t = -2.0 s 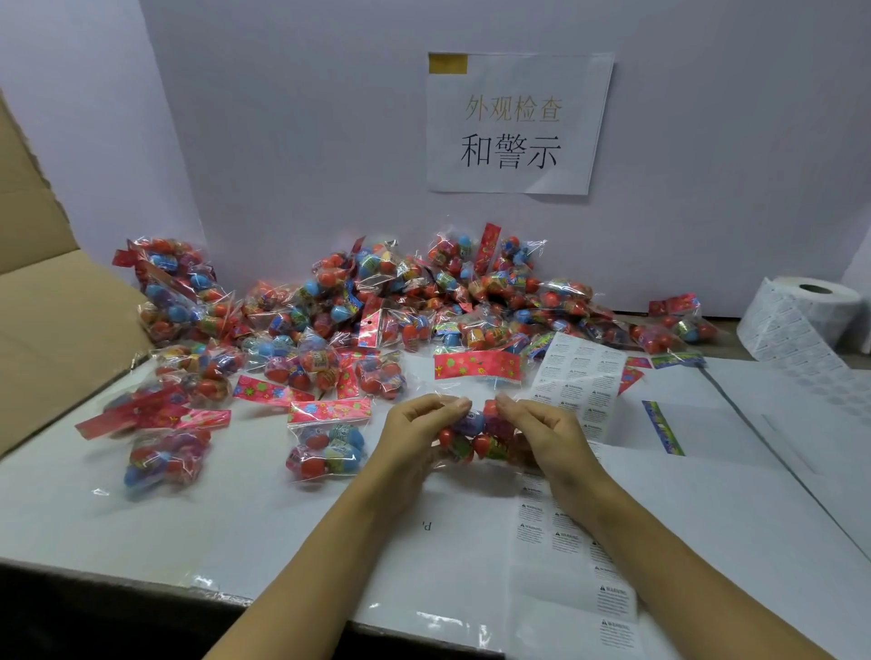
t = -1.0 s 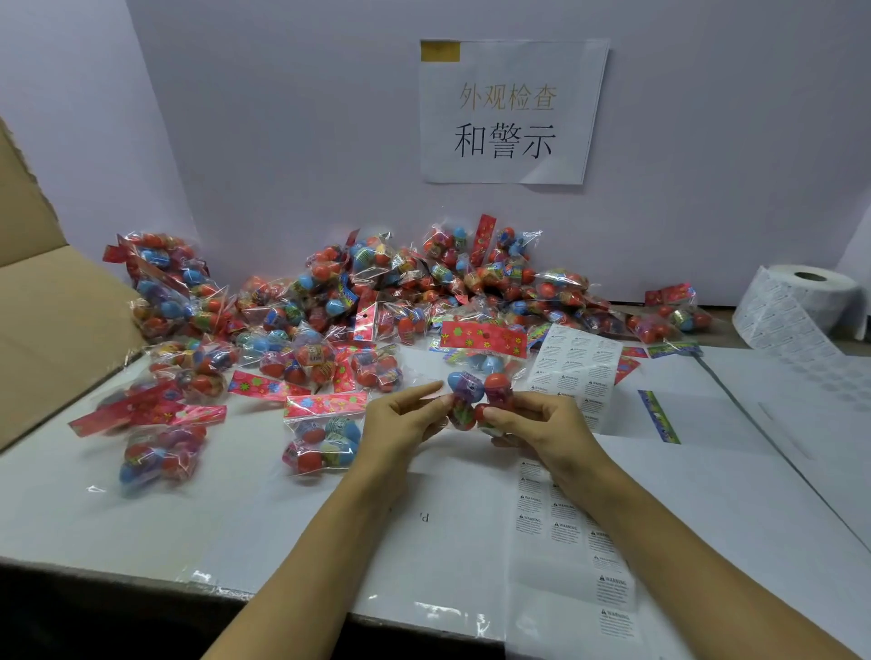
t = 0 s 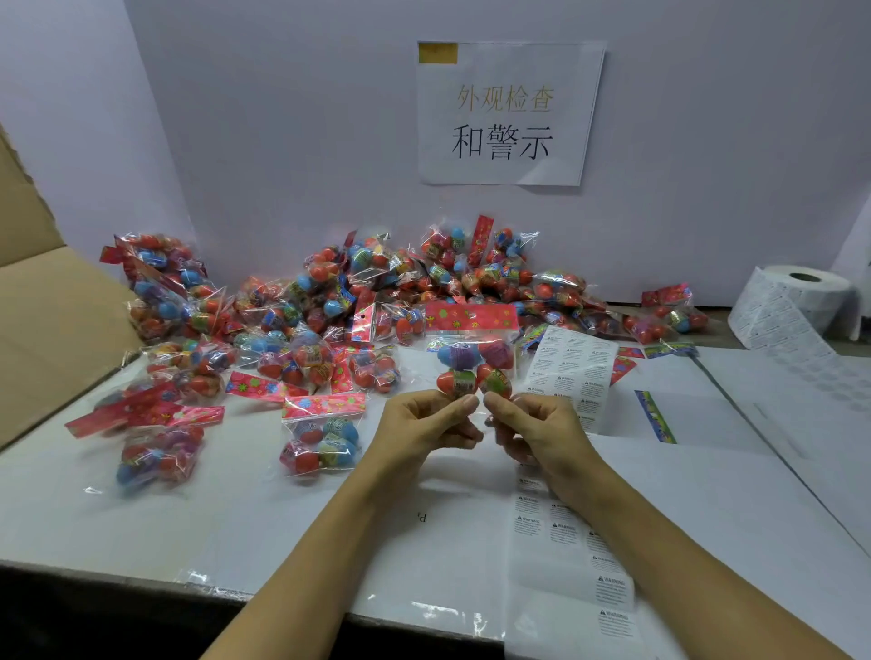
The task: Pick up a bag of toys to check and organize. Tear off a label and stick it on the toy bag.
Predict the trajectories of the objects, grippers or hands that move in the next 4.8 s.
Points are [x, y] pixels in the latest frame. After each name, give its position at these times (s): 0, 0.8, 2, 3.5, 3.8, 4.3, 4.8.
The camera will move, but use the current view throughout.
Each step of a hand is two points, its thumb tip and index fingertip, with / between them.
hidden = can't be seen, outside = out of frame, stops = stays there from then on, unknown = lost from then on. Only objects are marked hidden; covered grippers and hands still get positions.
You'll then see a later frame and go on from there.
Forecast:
clear bag of toy eggs with red header: [472, 361] [474, 353] [483, 395] [384, 406] stops
long strip of white warning labels: [565, 517] [565, 517] [565, 517] [535, 484] [527, 468] [498, 468] [494, 470]
small white warning label: [615, 623] [615, 623] [615, 623] [615, 623] [615, 623] [517, 417] [508, 418]
left hand: [474, 400]/[476, 413] [452, 385]/[463, 391] [442, 382]/[441, 373] [476, 428]/[470, 388] [497, 428]/[454, 394] [489, 432]/[473, 386] [483, 443]/[431, 359]
right hand: [485, 395]/[490, 429] [505, 390]/[496, 403] [500, 416]/[481, 391] [504, 389]/[510, 386] [520, 378]/[511, 386] [534, 403]/[522, 406] [492, 431]/[502, 415]

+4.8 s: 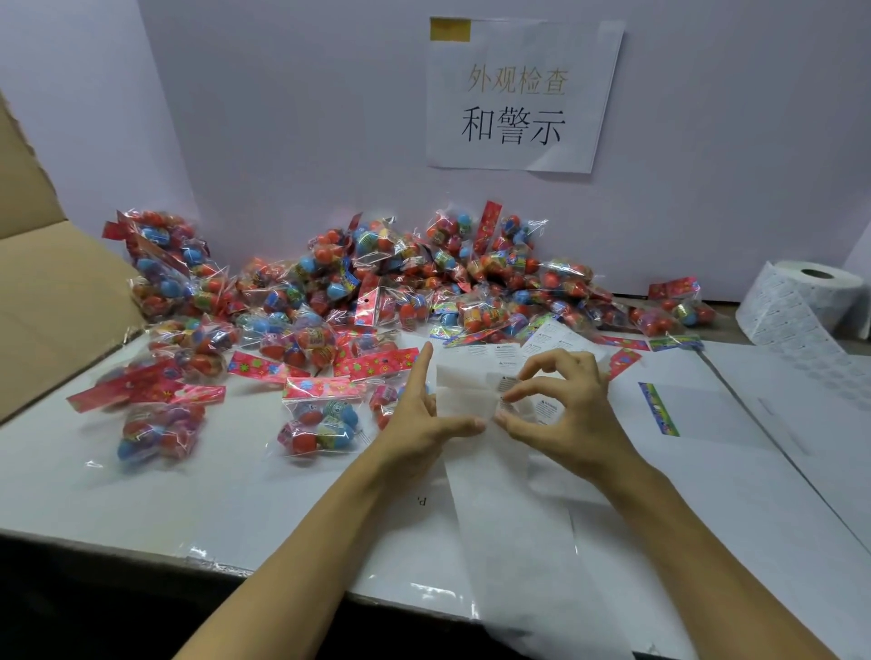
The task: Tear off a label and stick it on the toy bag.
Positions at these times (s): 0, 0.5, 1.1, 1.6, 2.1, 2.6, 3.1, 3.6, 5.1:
clear bag of toy eggs with red header: [385, 389] [385, 389] [385, 389] [385, 389] [475, 394] [476, 391] [482, 394] [468, 359] [457, 356]
long strip of white warning labels: [497, 456] [501, 456] [517, 482] stops
small white warning label: [512, 406] [541, 377] [507, 388] [512, 387] [555, 330] [566, 323] [555, 319] [538, 345] [486, 394]
left hand: [485, 430]/[435, 344] [492, 429]/[459, 346] [485, 375]/[504, 409] [491, 392]/[475, 399] [501, 425]/[485, 381] [465, 376]/[462, 380] [467, 381]/[468, 379] [476, 388]/[464, 340] [474, 386]/[460, 346]
right hand: [495, 418]/[505, 402] [544, 373]/[547, 380] [507, 396]/[510, 390] [515, 388]/[520, 391] [504, 383]/[553, 327] [499, 390]/[562, 326] [497, 383]/[553, 325] [546, 355]/[547, 347] [498, 385]/[493, 395]

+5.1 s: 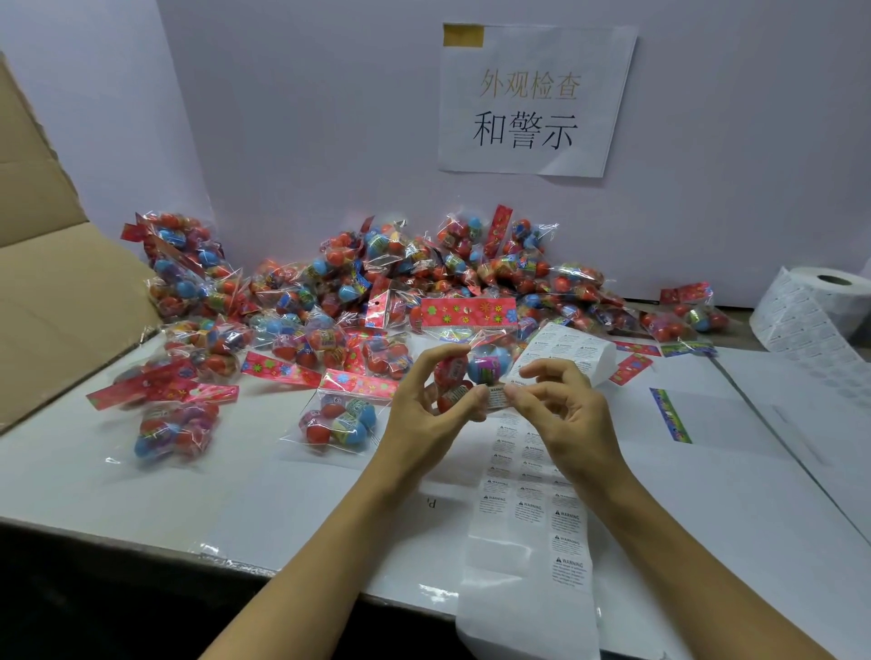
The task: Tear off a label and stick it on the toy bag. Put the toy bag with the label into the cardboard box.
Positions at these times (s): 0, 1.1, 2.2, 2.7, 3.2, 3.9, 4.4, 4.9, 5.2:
clear bag of toy eggs with red header: [468, 359] [466, 353] [480, 364] [472, 368] [488, 395] [499, 366] [583, 445] hidden hidden
small white warning label: [497, 397] [492, 387] [497, 408] [496, 412] [506, 440] [518, 412] [626, 471] hidden hidden
left hand: [484, 390]/[471, 349] [487, 397]/[463, 343] [472, 400]/[484, 354] [467, 379]/[449, 338] [483, 394]/[490, 385] [488, 397]/[472, 381] unknown
right hand: [509, 389]/[503, 398] [525, 378]/[534, 379] [503, 387]/[509, 408] [513, 381]/[512, 391] [510, 388]/[508, 398] [523, 379]/[516, 373] [603, 428]/[589, 434] outside [841, 442]/[836, 456]

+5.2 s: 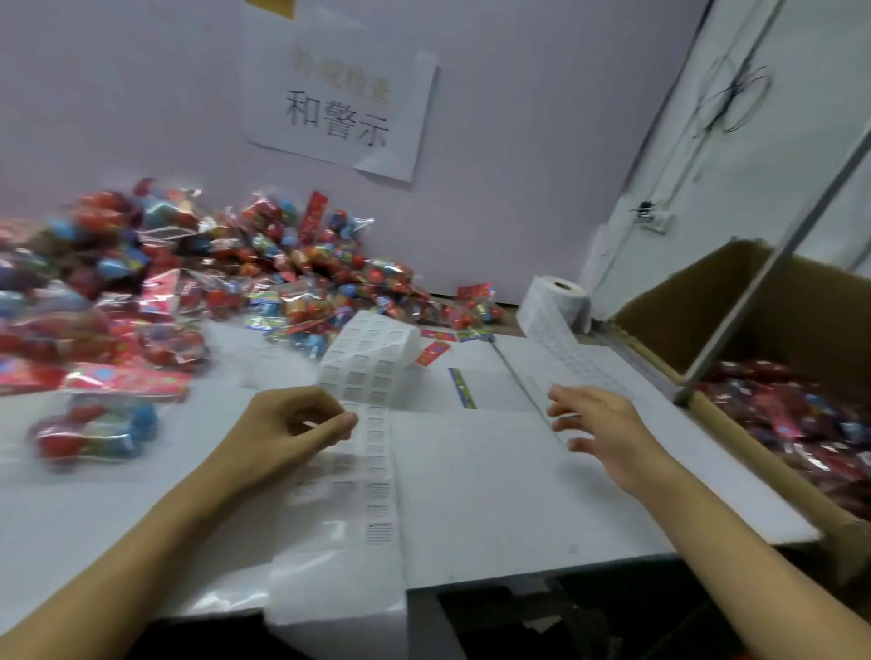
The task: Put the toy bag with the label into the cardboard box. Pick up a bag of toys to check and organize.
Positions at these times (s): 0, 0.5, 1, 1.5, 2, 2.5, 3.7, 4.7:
clear bag of toy eggs with red header: [99, 419] [99, 419] [195, 354] [297, 388] [287, 373] [295, 386] [298, 332] [298, 330]
left hand: [357, 420]/[353, 430] [228, 379]/[198, 358] [215, 369]/[171, 318] [263, 358]/[240, 339] [277, 357]/[273, 368] [290, 377]/[290, 383] [275, 351]/[286, 345] [288, 360]/[279, 357]
right hand: [562, 392]/[560, 403] [265, 376]/[256, 374] [288, 379]/[286, 390] [290, 377]/[293, 366] [295, 350]/[292, 372] [298, 366]/[301, 392] [327, 355]/[324, 348] [289, 387]/[309, 368]

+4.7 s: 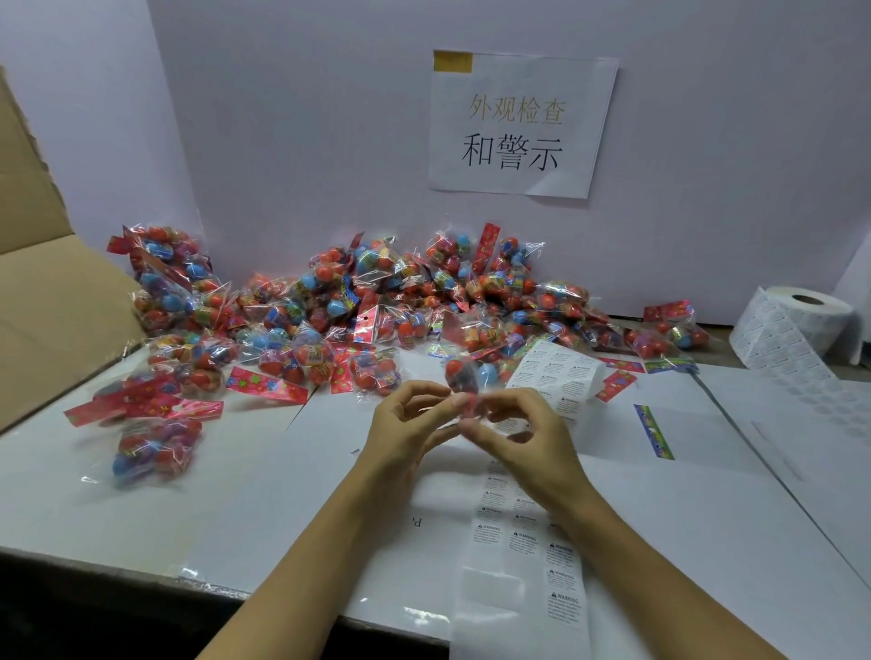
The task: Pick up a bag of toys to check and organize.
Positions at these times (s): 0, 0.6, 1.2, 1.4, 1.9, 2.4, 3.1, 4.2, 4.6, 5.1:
clear bag of toy eggs with red header: [472, 370] [481, 358] [473, 357] [473, 359] [470, 366] [474, 361] [478, 362] [471, 416] [438, 412] [438, 412]
left hand: [462, 395]/[454, 390] [467, 397]/[457, 390] [459, 390]/[462, 383] [473, 401]/[460, 381] [475, 412]/[455, 392] [454, 392]/[448, 381] [462, 400]/[454, 393] [457, 406]/[457, 411] [428, 378]/[375, 356] [494, 472]/[459, 385]
right hand: [463, 422]/[480, 402] [503, 393]/[487, 389] [493, 398]/[478, 392] [493, 396]/[475, 391] [481, 406]/[479, 426] [502, 385]/[477, 403] [564, 366]/[496, 403] [485, 407]/[475, 409] [512, 379]/[507, 379] [524, 403]/[565, 402]

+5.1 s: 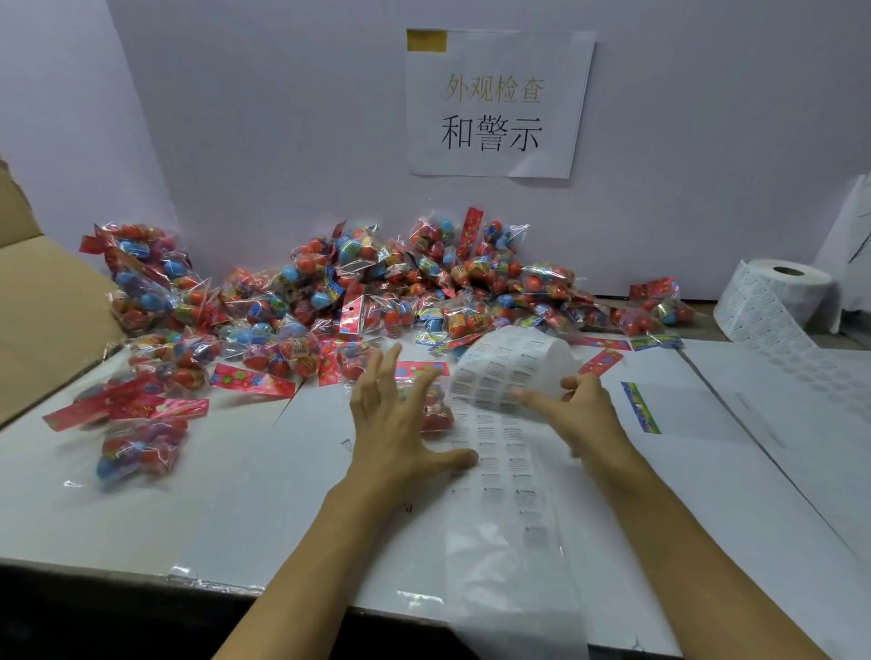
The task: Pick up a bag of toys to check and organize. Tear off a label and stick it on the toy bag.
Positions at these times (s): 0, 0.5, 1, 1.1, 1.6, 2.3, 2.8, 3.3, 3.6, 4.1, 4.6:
long strip of white warning labels: [502, 476] [510, 480] [486, 472] [484, 474] [531, 451] [479, 464] [480, 465] [480, 466] [480, 467] [488, 468] [520, 476]
small white warning label: [536, 536] [536, 536] [536, 536] [536, 536] [536, 536] [536, 536] [479, 399] [476, 404] [476, 409] [488, 409] [570, 339]
left hand: [483, 455]/[446, 371] [498, 468]/[452, 374] [477, 447]/[430, 365] [479, 448]/[431, 367] [492, 439]/[500, 434] [453, 427]/[456, 388] [469, 419]/[446, 369] [463, 430]/[452, 384] [464, 433]/[451, 392] [478, 430]/[430, 378] [492, 417]/[489, 445]
right hand: [512, 386]/[553, 383] [488, 428]/[497, 407] [483, 420]/[480, 391] [481, 451]/[478, 389] [535, 360]/[558, 338] [480, 407]/[479, 393] [470, 418]/[480, 401] [471, 418]/[476, 396] [468, 421]/[475, 408] [484, 407]/[487, 418] [594, 338]/[589, 339]

